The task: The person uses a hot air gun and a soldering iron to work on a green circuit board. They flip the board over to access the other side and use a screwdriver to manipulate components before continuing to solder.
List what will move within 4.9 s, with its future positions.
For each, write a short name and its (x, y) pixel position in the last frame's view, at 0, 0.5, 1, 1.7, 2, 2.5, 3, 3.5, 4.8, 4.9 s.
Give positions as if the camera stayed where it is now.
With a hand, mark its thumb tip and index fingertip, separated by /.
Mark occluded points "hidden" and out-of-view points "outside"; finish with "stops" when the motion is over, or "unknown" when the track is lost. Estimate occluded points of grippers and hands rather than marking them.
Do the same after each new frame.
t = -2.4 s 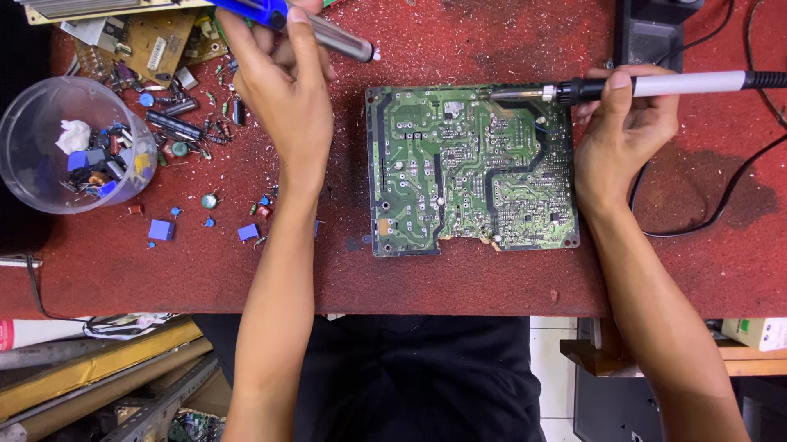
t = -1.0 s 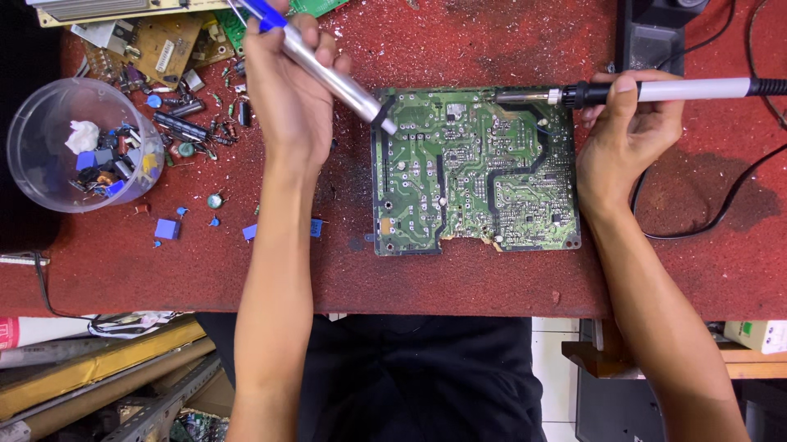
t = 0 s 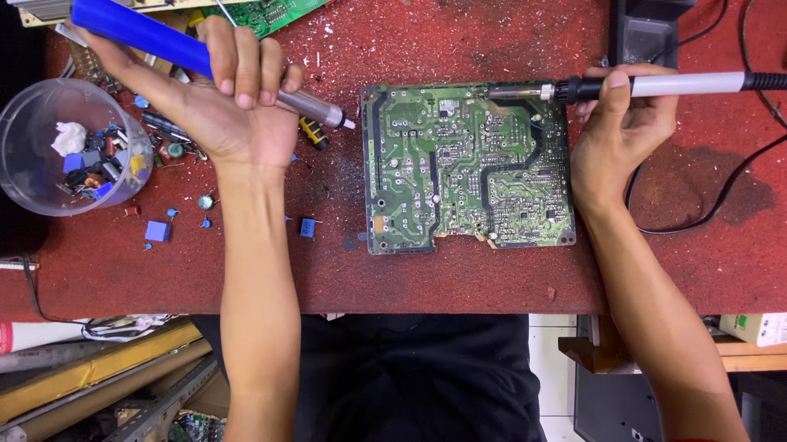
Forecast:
white and black soldering iron: (637, 86) (637, 87) (637, 86) (635, 87) (637, 88) (643, 89) (650, 87) (635, 84) (615, 92) (615, 98)
blue and silver desoldering pump: (215, 64) (210, 65) (265, 33) (377, 53) (389, 60) (407, 67) (437, 26) (363, 36) (379, 50) (377, 50)
left hand: (94, 53)/(220, 92) (149, 47)/(188, 44) (209, 20)/outside (404, 64)/(378, 26) (421, 74)/(392, 39) (438, 83)/(413, 49) (469, 48)/(456, 13) (388, 46)/(364, 20) (412, 66)/(394, 38) (411, 67)/(393, 39)
right hand: (622, 72)/(624, 76) (624, 72)/(624, 77) (622, 72)/(623, 77) (620, 73)/(621, 78) (623, 72)/(624, 78) (633, 73)/(631, 80) (637, 74)/(637, 76) (620, 69)/(621, 75) (579, 78)/(581, 77) (579, 83)/(584, 83)

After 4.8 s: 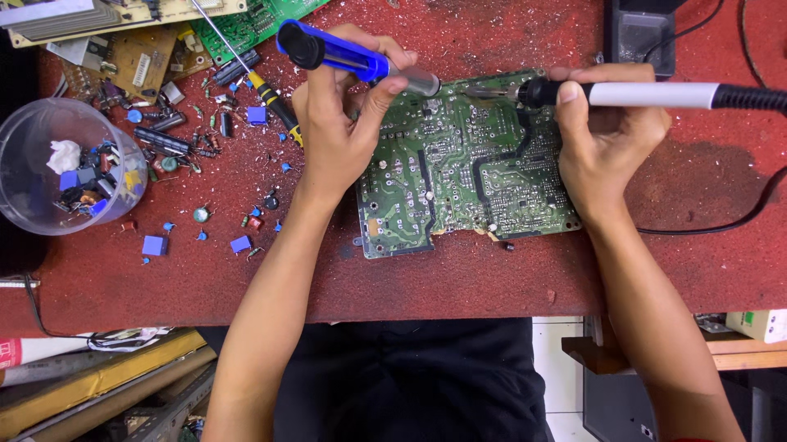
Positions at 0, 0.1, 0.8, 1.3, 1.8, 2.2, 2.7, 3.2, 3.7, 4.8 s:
white and black soldering iron: (609, 95) (608, 102) (607, 104) (607, 103) (605, 109) (593, 133) (608, 127) (628, 99) (631, 102) (652, 106)
blue and silver desoldering pump: (364, 63) (362, 63) (354, 62) (353, 62) (352, 62) (352, 59) (301, 45) (222, 68) (204, 64) (376, 70)
left hand: (399, 77)/(380, 49) (398, 78)/(379, 51) (389, 75)/(365, 44) (387, 75)/(362, 44) (388, 74)/(361, 45) (386, 72)/(359, 41) (323, 37)/(316, 25) (81, 67)/(198, 80) (152, 41)/(192, 73) (401, 84)/(384, 53)
right hand: (571, 82)/(574, 79) (572, 86)/(577, 86) (590, 85)/(597, 87) (594, 85)/(600, 87) (584, 91)/(592, 90) (558, 114)/(567, 106) (570, 107)/(580, 103) (603, 80)/(605, 79) (606, 82)/(607, 81) (612, 86)/(616, 87)

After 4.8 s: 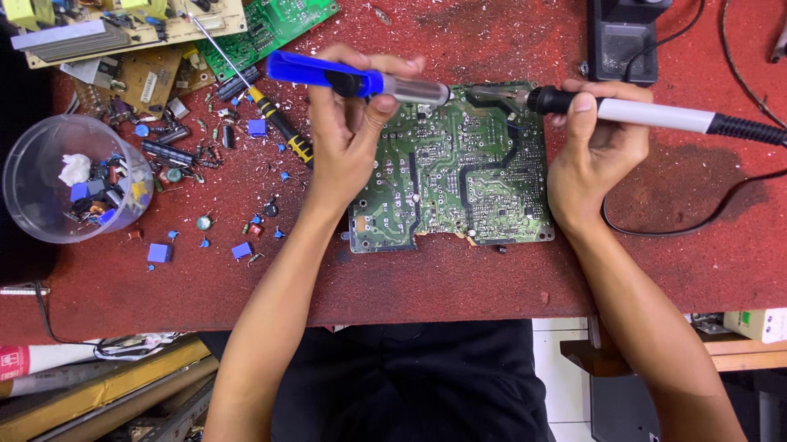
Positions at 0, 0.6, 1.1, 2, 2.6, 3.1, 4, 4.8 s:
white and black soldering iron: (611, 109) (617, 106) (707, 88) (708, 27) (670, 43) stops
blue and silver desoldering pump: (363, 82) (400, 56) (340, 29) (141, 82) (205, 113) (240, 130) (233, 154) (233, 154)
yellow and black screwdriver: (256, 95) (256, 95) (256, 95) (256, 95) (256, 95) (256, 95) (523, 152) (517, 155)
left hand: (385, 94)/(369, 67) (438, 70)/(418, 32) (369, 34)/(348, 6) (158, 73)/(101, 31) (221, 84)/(196, 89) (241, 100)/(223, 132) (415, 89)/(381, 70) (373, 83)/(378, 73)
right hand: (587, 93)/(592, 94) (589, 94)/(595, 94) (658, 68)/(663, 75) (674, 20)/outside (635, 64)/(632, 54) (344, 136)/(329, 109) (524, 171)/(514, 141) (527, 184)/(522, 156)

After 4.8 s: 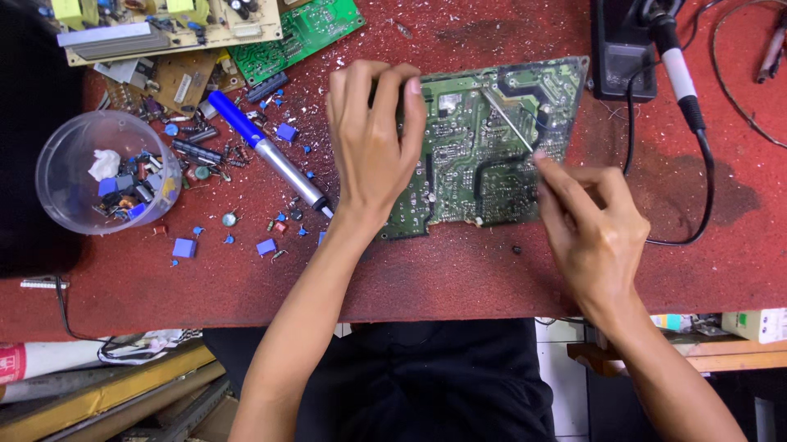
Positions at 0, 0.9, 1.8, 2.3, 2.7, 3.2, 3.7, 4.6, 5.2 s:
green and tan circuit board with a broken edge: (473, 150) (470, 133) (464, 134) (465, 129) (463, 130) (461, 131) (479, 113) (444, 152) (438, 148)
yellow and black screwdriver: (536, 155) (526, 147) (528, 165) (529, 162) (529, 151) (541, 153) (667, 162) (530, 214) (518, 227)
left hand: (411, 83)/(414, 76) (422, 82)/(408, 68) (419, 82)/(403, 65) (409, 83)/(400, 65) (411, 83)/(401, 67) (409, 80)/(398, 67) (448, 131)/(448, 127) (402, 199)/(402, 215) (393, 191)/(391, 205)
right hand: (544, 182)/(542, 155) (532, 173)/(531, 151) (524, 175)/(527, 142) (526, 171)/(528, 140) (531, 169)/(532, 144) (546, 158)/(531, 136) (664, 177)/(677, 138) (545, 234)/(535, 214) (528, 232)/(520, 221)

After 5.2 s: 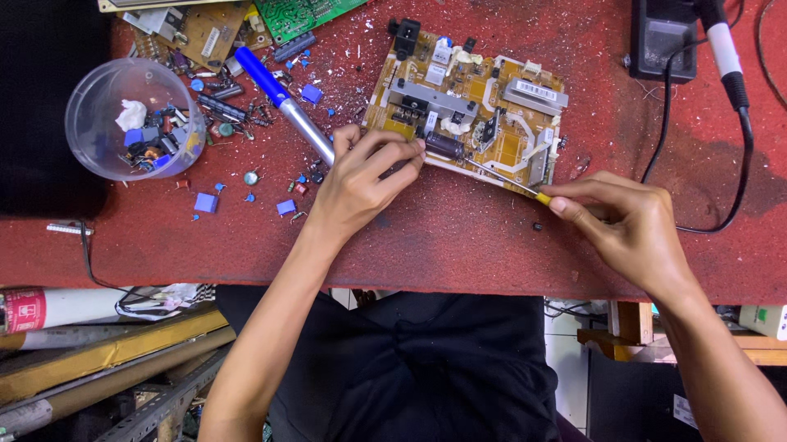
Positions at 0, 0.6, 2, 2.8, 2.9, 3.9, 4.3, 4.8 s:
yellow and black screwdriver: (544, 199) (531, 207) (526, 202) (528, 204) (529, 198) (527, 198) (544, 206) (535, 209)
left hand: (418, 154)/(416, 168) (435, 169)/(446, 151) (423, 154)/(438, 150) (421, 154)/(438, 152) (420, 154)/(438, 151) (422, 157)/(442, 152) stops
right hand: (553, 205)/(545, 193) (544, 230)/(535, 200) (544, 218)/(543, 195) (544, 226)/(539, 211) (547, 221)/(543, 188) (551, 205)/(559, 214) (564, 227)/(563, 206) (551, 235)/(547, 211)

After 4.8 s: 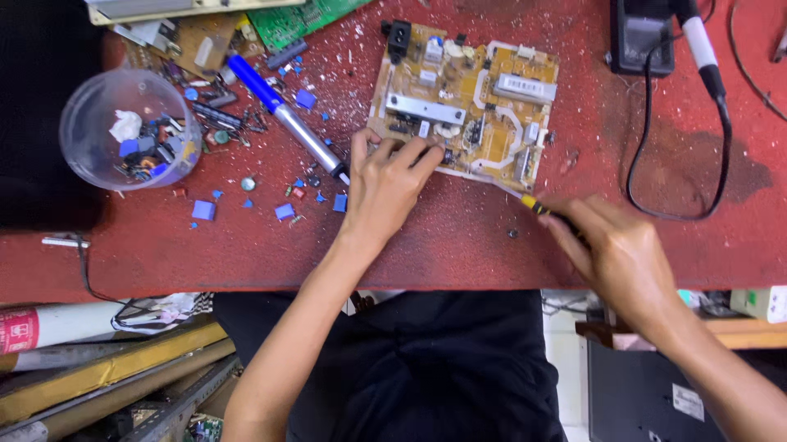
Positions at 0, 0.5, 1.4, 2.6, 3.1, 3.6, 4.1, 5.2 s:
green and tan circuit board with a broken edge: (462, 107) (464, 107) (485, 118) (457, 73) (427, 54) (448, 61) (451, 50) (468, 54)
yellow and black screwdriver: (529, 201) (518, 199) (638, 137) (608, 110) (571, 81) outside (566, 47) (534, 96)
left hand: (421, 156)/(437, 151) (418, 157)/(438, 151) (465, 149)/(466, 122) (425, 22)/(423, 46) (385, 106)/(396, 98) (478, 152)/(477, 137) (359, 46)/(340, 24) (381, 59)/(372, 57)
right hand: (545, 225)/(541, 203) (543, 210)/(529, 213) (573, 182)/(607, 142) (554, 135)/(577, 144) (524, 124)/(550, 122) (550, 11)/outside (515, 100)/(553, 95) (538, 112)/(546, 84)

